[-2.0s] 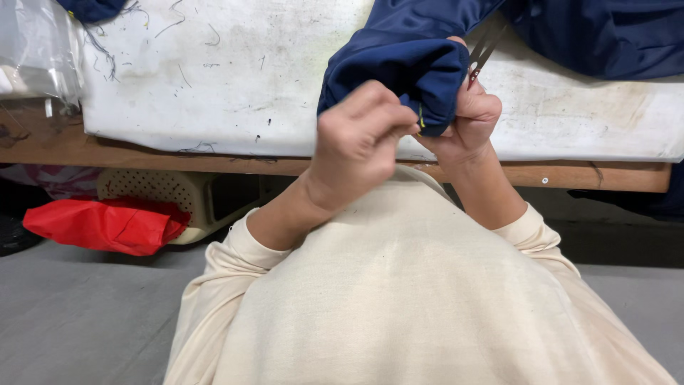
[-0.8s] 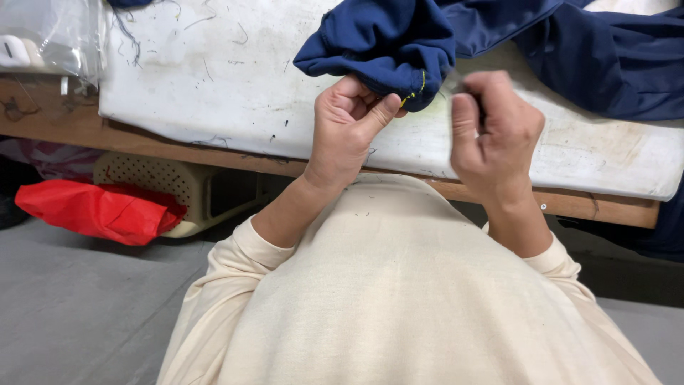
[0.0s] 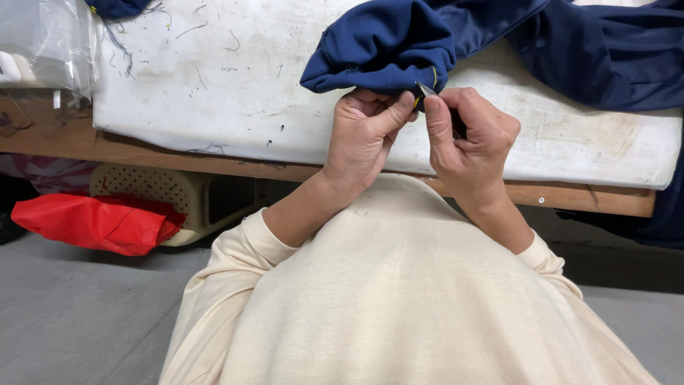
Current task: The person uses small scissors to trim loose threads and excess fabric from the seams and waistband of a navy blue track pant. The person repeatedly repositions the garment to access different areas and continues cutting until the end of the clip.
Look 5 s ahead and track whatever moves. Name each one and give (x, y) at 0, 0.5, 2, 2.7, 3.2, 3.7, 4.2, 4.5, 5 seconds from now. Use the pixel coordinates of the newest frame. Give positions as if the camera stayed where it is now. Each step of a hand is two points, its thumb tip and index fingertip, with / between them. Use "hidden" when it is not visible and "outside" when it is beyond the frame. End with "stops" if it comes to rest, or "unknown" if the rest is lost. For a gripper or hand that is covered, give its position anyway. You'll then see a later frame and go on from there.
small thread scissors: (434, 98) (451, 85) (483, 62) (407, 152) (539, 103) (566, 110) (476, 88) (438, 94) (476, 88)
navy track pants with yellow piping: (470, 41) (472, 42) (473, 45) outside (453, 85) (492, 98) (437, 88) (391, 100) (399, 98)
left hand: (406, 98)/(409, 92) (407, 92)/(419, 90) (385, 92)/(399, 96) (375, 42)/outside unknown
right hand: (427, 96)/(433, 108) (442, 86)/(451, 96) (478, 73)/(472, 79) (429, 151)/(421, 133) (503, 113)/(507, 106) (512, 116)/(536, 92) (446, 104)/(445, 88) (414, 101)/(412, 108) (466, 90)/(443, 93)

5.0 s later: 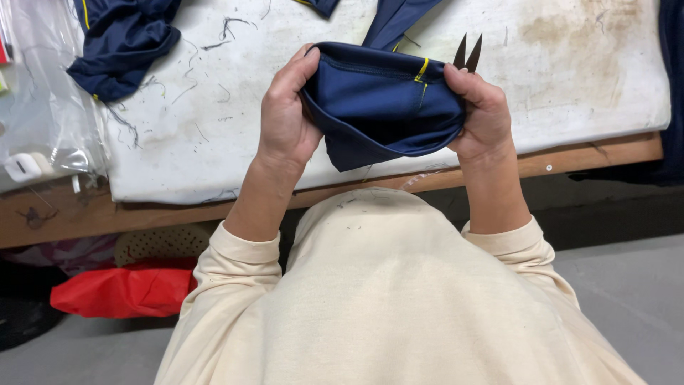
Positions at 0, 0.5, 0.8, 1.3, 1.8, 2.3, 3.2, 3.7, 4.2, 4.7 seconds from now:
small thread scissors: (466, 60) (458, 1) outside outside (519, 0) (504, 4) (450, 17) (507, 130) (661, 53) outside
navy track pants with yellow piping: (387, 91) (410, 60) outside outside (381, 32) (391, 38) outside outside outside outside
left hand: (313, 56)/(328, 44) (329, 55)/(350, 71) (408, 100)/(379, 9) outside (266, 46)/(272, 5) (307, 92)/(302, 84) (354, 65)/outside unknown
right hand: (456, 65)/(432, 75) (452, 4)/(468, 16) outside outside (491, 9)/(497, 5) (476, 20)/(495, 0) (423, 30)/(428, 18) (487, 131)/(481, 125) (653, 32)/(663, 34) outside

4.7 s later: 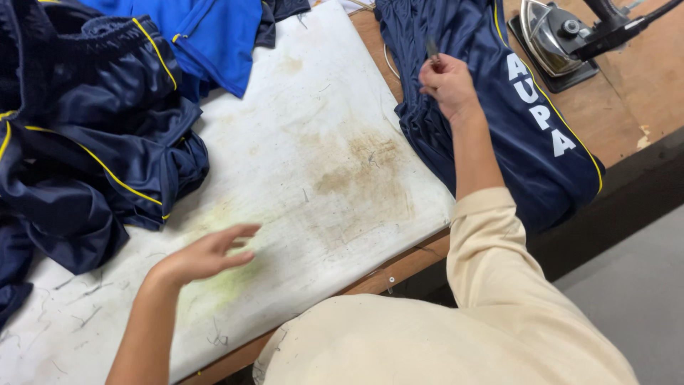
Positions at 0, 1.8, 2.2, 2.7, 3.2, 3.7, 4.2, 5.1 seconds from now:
small thread scissors: (434, 56) (277, 181) (245, 228) (262, 220) (280, 211) (285, 252) (304, 294) (224, 252)
navy track pants with yellow piping: (502, 107) (232, 226) (297, 213) (291, 221) (298, 235) (309, 236) (318, 233) (309, 237)
left hand: (257, 248)/(262, 220) outside (242, 313)/(200, 270) (117, 355)/(83, 367) (191, 306)/(174, 294) (214, 288)/(209, 285) (225, 259)/(224, 257) (205, 288)/(199, 285)
right hand: (402, 52)/(410, 59) (269, 184)/(261, 182) (228, 240)/(237, 239) (323, 218)/(332, 212) (260, 207)/(267, 206) (291, 249)/(273, 245) (317, 285)/(297, 283) (221, 269)/(228, 275)

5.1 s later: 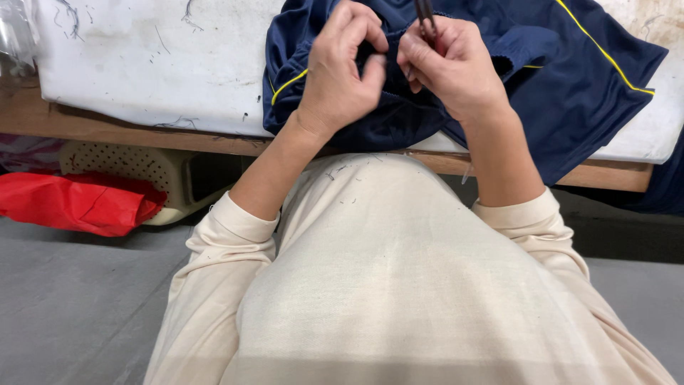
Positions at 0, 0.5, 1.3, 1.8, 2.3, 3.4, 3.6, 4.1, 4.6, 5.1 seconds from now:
small thread scissors: (426, 19) (414, 40) (424, 41) (441, 32) (424, 31) (377, 38) (370, 45) (362, 48) (391, 31) (379, 46)
left hand: (377, 54)/(379, 44) (380, 8)/(376, 18) (376, 7)/(377, 7) (351, 27)/outside (385, 64)/(399, 43) (356, 25)/(346, 31) (354, 27)/(345, 31) (355, 28)/(346, 34) outside (358, 33)/outside
right hand: (403, 43)/(407, 57) (414, 35)/(431, 50) (417, 35)/(431, 57) (435, 46)/(434, 56) (405, 58)/(408, 61) (379, 38)/(393, 54) (369, 48)/(390, 60) (363, 47)/(386, 62) (395, 34)/(402, 51) (379, 48)/(397, 56)

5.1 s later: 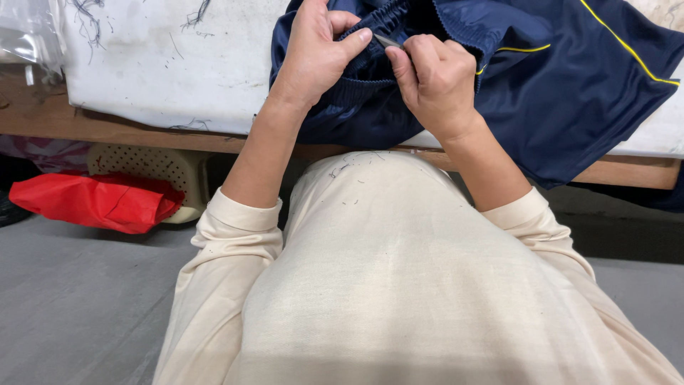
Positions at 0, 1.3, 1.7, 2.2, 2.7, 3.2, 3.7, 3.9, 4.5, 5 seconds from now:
small thread scissors: (388, 44) (405, 38) (407, 30) (403, 32) (454, 12) (415, 33) outside (417, 17) (408, 72) (421, 3)
navy track pants with yellow piping: (476, 80) (478, 78) (479, 75) (481, 78) (481, 75) (476, 76) (473, 76) (475, 75) (482, 72) (468, 65)
left hand: (367, 31)/outside (378, 45)/(391, 7) (385, 44)/outside (385, 44)/outside (386, 45)/outside (387, 23)/outside (387, 15)/(377, 28) (377, 14)/(382, 13) (365, 46)/outside (356, 55)/(374, 44)
right hand: (388, 46)/(407, 54) (412, 36)/(430, 54) (409, 34)/(426, 46) (408, 34)/(424, 41) (426, 1)/(434, 16) (410, 45)/(446, 36) (452, 6)/(449, 15) (420, 30)/(423, 24) (383, 69)/(411, 42) (397, 25)/(393, 27)

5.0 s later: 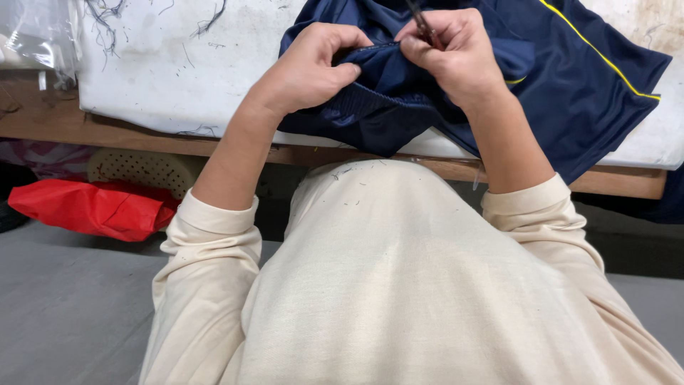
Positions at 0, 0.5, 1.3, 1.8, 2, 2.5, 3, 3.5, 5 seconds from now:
small thread scissors: (421, 24) (427, 12) (425, 16) (404, 33) (397, 38) (388, 48) (384, 54) (402, 43) (395, 68)
left hand: (360, 68)/(377, 59) (380, 88)/(385, 77) (382, 93)/(376, 63) (367, 87)/(382, 30) (367, 92)/(381, 36) (370, 96)/(388, 40) (373, 99)/(393, 43) (377, 101)/(393, 38) (381, 88)/(382, 75)
right hand: (398, 42)/(395, 44) (404, 37)/(406, 47) (392, 29)/(403, 38) outside/(440, 25) (407, 39)/(424, 54) (399, 47)/(420, 57) (395, 51)/(414, 58) (405, 50)/(413, 56) (408, 66)/(428, 79)

